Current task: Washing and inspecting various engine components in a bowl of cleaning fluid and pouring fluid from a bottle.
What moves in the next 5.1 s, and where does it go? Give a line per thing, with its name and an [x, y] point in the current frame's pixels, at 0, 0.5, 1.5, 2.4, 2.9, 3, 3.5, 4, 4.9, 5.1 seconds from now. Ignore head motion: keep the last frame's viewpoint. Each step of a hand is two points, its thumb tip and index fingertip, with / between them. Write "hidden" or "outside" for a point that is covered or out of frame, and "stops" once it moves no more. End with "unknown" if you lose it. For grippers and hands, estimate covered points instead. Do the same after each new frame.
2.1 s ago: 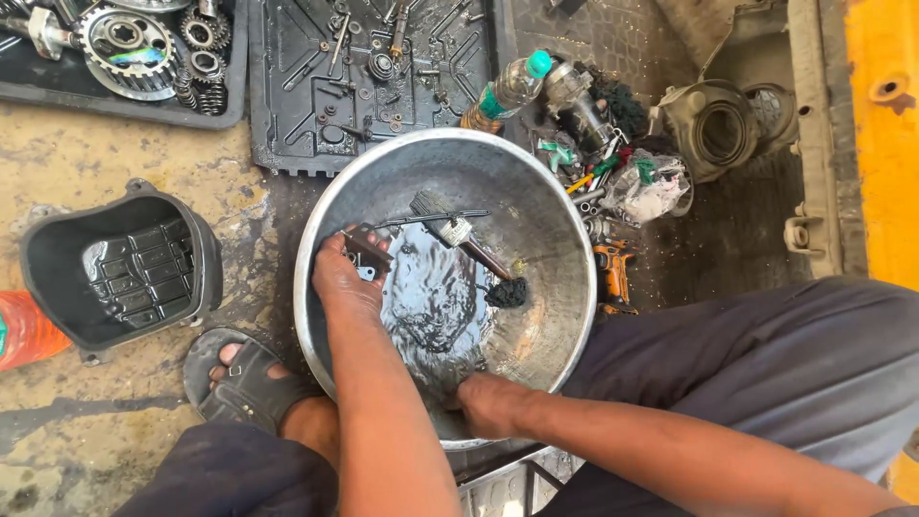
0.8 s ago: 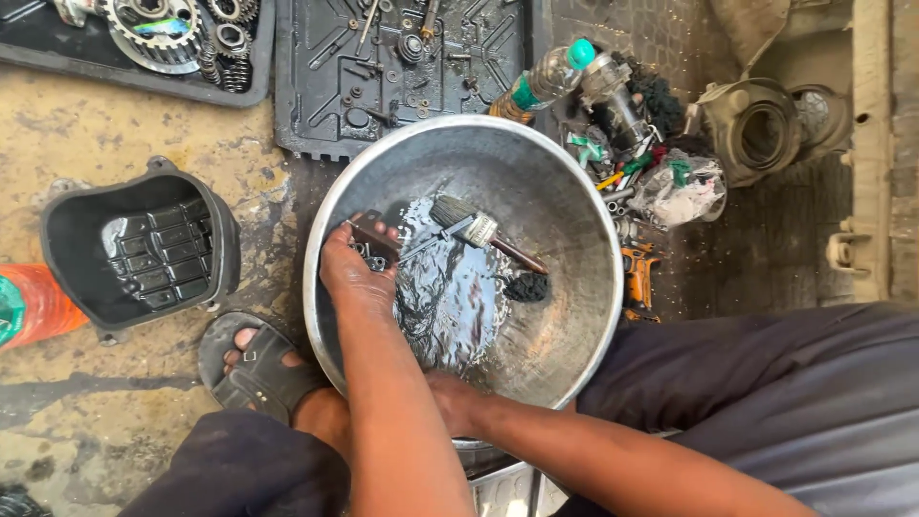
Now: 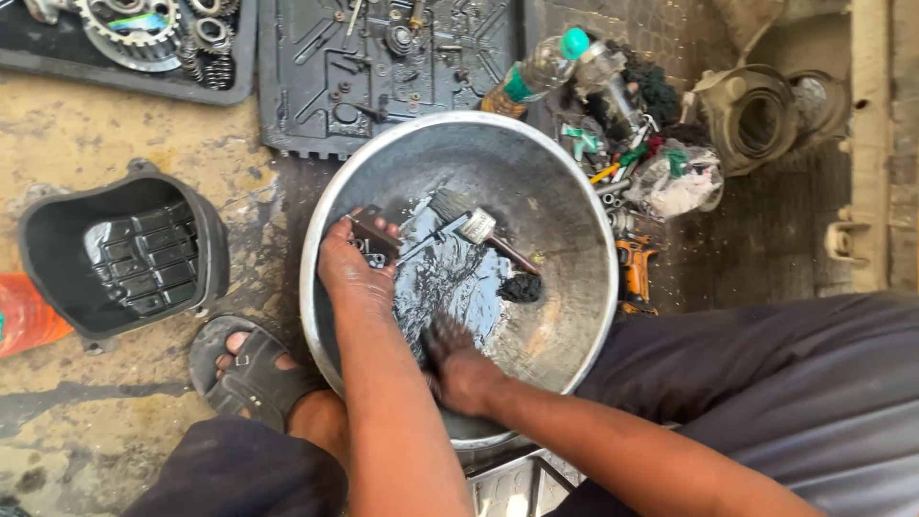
brown metal plate with small parts: [375, 237] [380, 240] [402, 242] [385, 249] [380, 248] [381, 248] [412, 224] [444, 215] [491, 258] [486, 258]
small clear bottle of amber fluid with teal cap: [534, 73] [534, 73] [534, 73] [534, 73] [534, 73] [534, 73] [495, 87] [623, 41] [637, 170] [628, 155]
left hand: [344, 222]/[359, 211] [350, 222]/[367, 218] [381, 211]/[393, 215] [361, 214]/[378, 223] [345, 219]/[368, 226] [352, 214]/[374, 219] [387, 197]/[406, 197] [418, 188]/[432, 186] [458, 190]/[506, 193] [484, 213]/[488, 206]
right hand: [419, 371]/[431, 325] [494, 376]/[458, 353] [513, 193]/[536, 209] [531, 162]/[533, 149] [463, 256]/[455, 231] [469, 265]/[456, 233] [501, 96]/[508, 61] [566, 114]/[574, 59] [637, 268]/[656, 190] [634, 259]/[651, 183]

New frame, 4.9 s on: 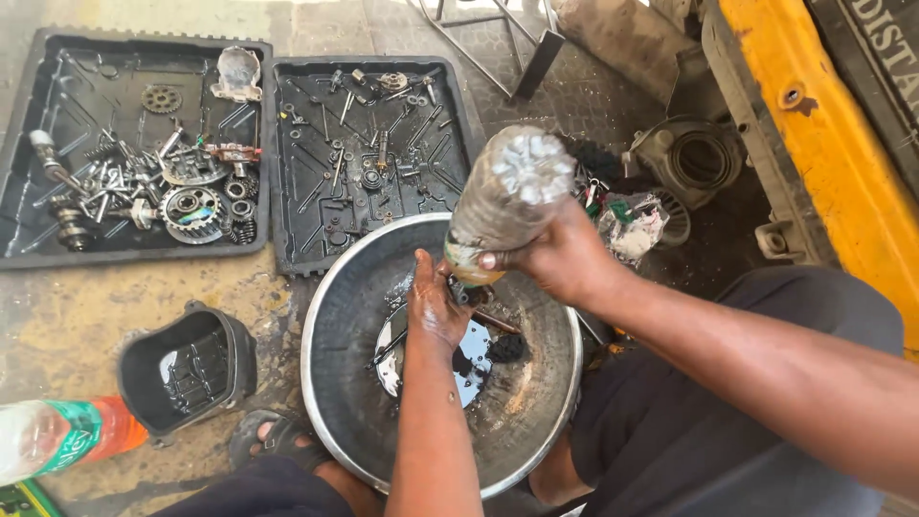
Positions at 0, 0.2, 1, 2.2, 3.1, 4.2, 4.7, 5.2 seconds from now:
brown metal plate with small parts: [457, 294] [459, 297] [467, 298] [452, 295] [438, 292] [440, 295] [450, 293] [457, 280]
small clear bottle of amber fluid with teal cap: [505, 204] [503, 196] [516, 171] [519, 166] [500, 172] [493, 174] [500, 181] [492, 168]
left hand: [416, 250]/[460, 246] [444, 263]/[453, 259] [444, 245]/[463, 265] [431, 262]/[461, 247] [416, 264]/[441, 244] [423, 270]/[436, 277] [432, 270]/[442, 271] [445, 253]/[454, 264]
right hand: [484, 261]/[483, 211] [486, 256]/[486, 208] [500, 229]/[513, 164] [495, 232]/[505, 177] [489, 240]/[501, 182] [479, 248]/[489, 190] [483, 240]/[493, 185] [486, 146]/[489, 162]

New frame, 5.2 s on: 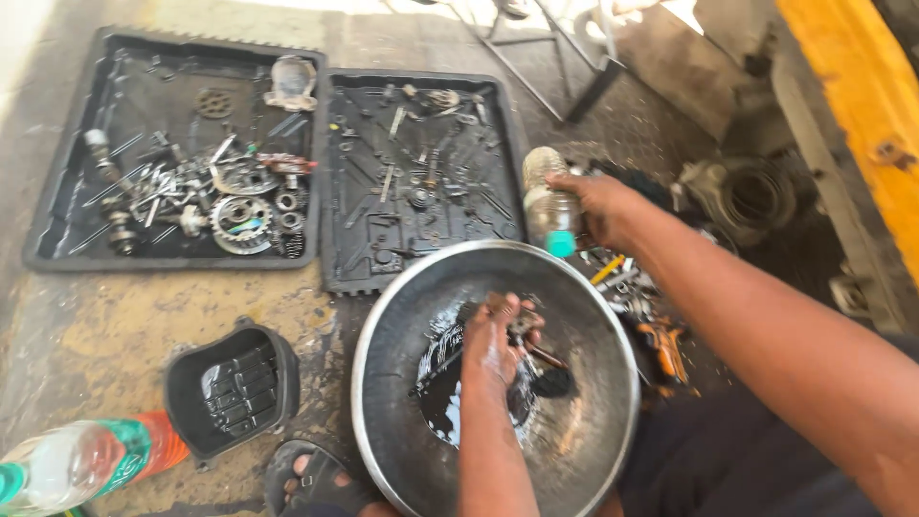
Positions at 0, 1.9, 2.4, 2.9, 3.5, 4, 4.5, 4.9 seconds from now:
brown metal plate with small parts: [517, 325] [153, 232] hidden hidden [137, 219] stops
small clear bottle of amber fluid with teal cap: [550, 201] [494, 203] stops
small round metal bearing: [419, 197] [419, 197] [419, 197] [419, 197] [419, 197] [432, 224] [445, 262] [457, 298]
left hand: [501, 292]/[509, 303] [118, 227]/[135, 222] [114, 182]/[124, 214] [217, 155]/[175, 142] [369, 289]/[359, 270] [368, 292]/[362, 278] [397, 283]/[403, 283] [424, 277]/[432, 273]

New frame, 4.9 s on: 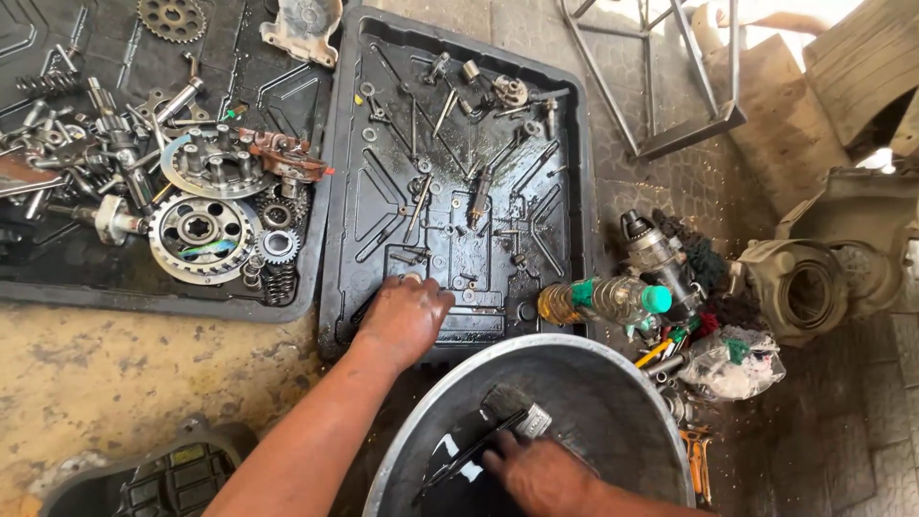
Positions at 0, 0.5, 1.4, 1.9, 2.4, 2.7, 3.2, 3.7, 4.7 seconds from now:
dark splined metal shaft: [480, 198] [480, 198] [483, 282] [424, 428] [380, 498] outside outside outside hidden
small round metal bearing: [480, 366] [492, 437] stops
left hand: [432, 317]/[440, 312] [419, 308]/[430, 303] [478, 486]/[479, 457] [446, 467]/[429, 424] [368, 513]/[398, 449] outside/[371, 443] outside/[334, 443] outside outside
right hand: [508, 474]/[496, 460] [496, 364]/[494, 350] [504, 294]/[494, 270] [461, 448]/[444, 400] outside/[425, 466] outside/[424, 501] outside [414, 493]/[400, 428] [495, 379]/[493, 352]

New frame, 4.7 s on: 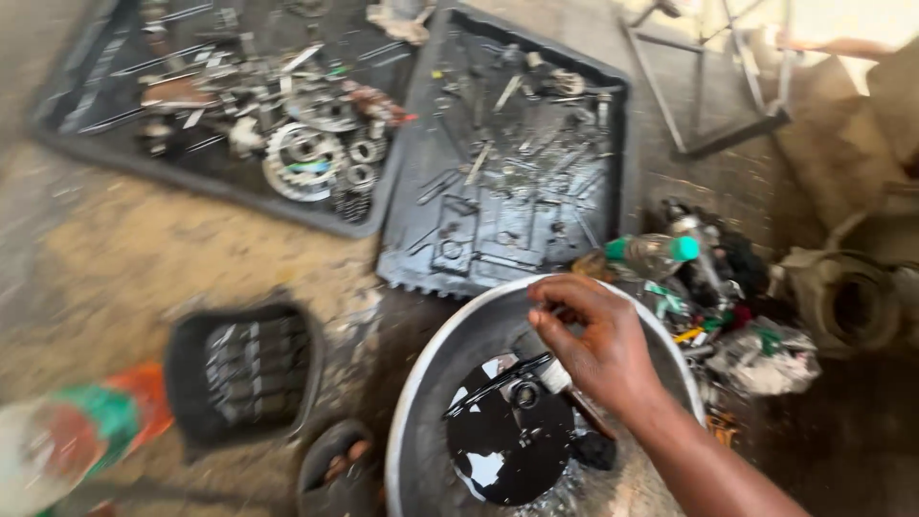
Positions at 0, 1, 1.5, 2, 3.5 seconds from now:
left hand: [200, 504]/[182, 486] [453, 343]/[453, 338] [427, 348]/[416, 306] [359, 368]/[344, 338] [258, 412]/[231, 382]
right hand: [538, 316]/[538, 295] [563, 357]/[537, 350] [500, 263]/[494, 227] [513, 243]/[513, 238] [437, 255]/[439, 207]

